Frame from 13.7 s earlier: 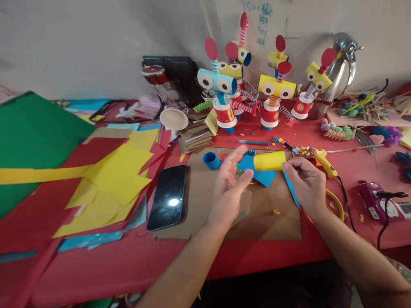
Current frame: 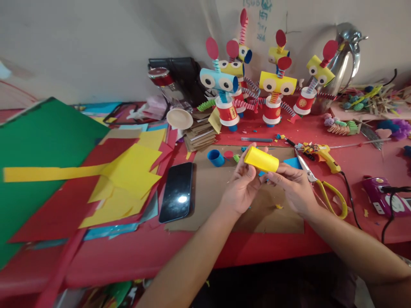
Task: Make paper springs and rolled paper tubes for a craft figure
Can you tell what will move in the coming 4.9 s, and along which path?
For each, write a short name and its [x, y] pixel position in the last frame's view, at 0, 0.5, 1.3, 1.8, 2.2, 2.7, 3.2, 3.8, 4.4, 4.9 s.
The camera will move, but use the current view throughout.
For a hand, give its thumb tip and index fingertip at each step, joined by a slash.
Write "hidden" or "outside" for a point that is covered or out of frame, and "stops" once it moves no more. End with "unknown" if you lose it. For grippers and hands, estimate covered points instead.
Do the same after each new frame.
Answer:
left hand: [257, 164]/[253, 141] [267, 167]/[253, 142] [273, 173]/[269, 155] [263, 163]/[263, 154] [268, 166]/[268, 154] [270, 170]/[264, 152] [265, 165]/[263, 150] [269, 170]/[256, 160] [263, 163]/[257, 164] [266, 167]/[261, 167]
right hand: [267, 174]/[267, 177] [261, 177]/[258, 190] [270, 164]/[273, 178] [273, 164]/[272, 167] [274, 165]/[275, 177] [273, 165]/[273, 173] [276, 162]/[274, 170] [278, 158]/[276, 164] [274, 163]/[273, 172] [276, 161]/[275, 173]

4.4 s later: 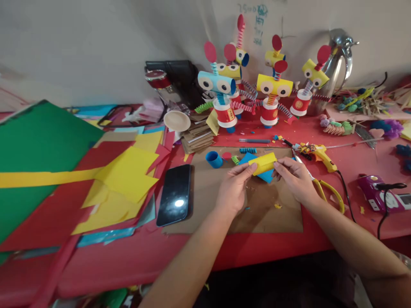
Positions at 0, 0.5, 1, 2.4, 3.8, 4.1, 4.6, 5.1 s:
yellow paper tube: [263, 163] [265, 166] [263, 163] [248, 154] [248, 155] [251, 156] [254, 156] [262, 159]
yellow hot glue gun: [320, 153] [320, 153] [320, 153] [299, 150] [291, 157] [299, 149] [316, 146] [316, 149]
left hand: [261, 164]/[255, 164] [264, 167]/[259, 167] [263, 168]/[259, 167] [246, 155]/[241, 158] [250, 155]/[242, 162] [251, 157]/[244, 160] [253, 159]/[249, 160] [264, 165]/[260, 163]
right hand: [272, 163]/[271, 172] [274, 161]/[273, 173] [273, 164]/[274, 175] [283, 158]/[287, 156] [275, 162]/[276, 161] [285, 153]/[287, 154] [311, 146]/[315, 148] [272, 161]/[272, 161]

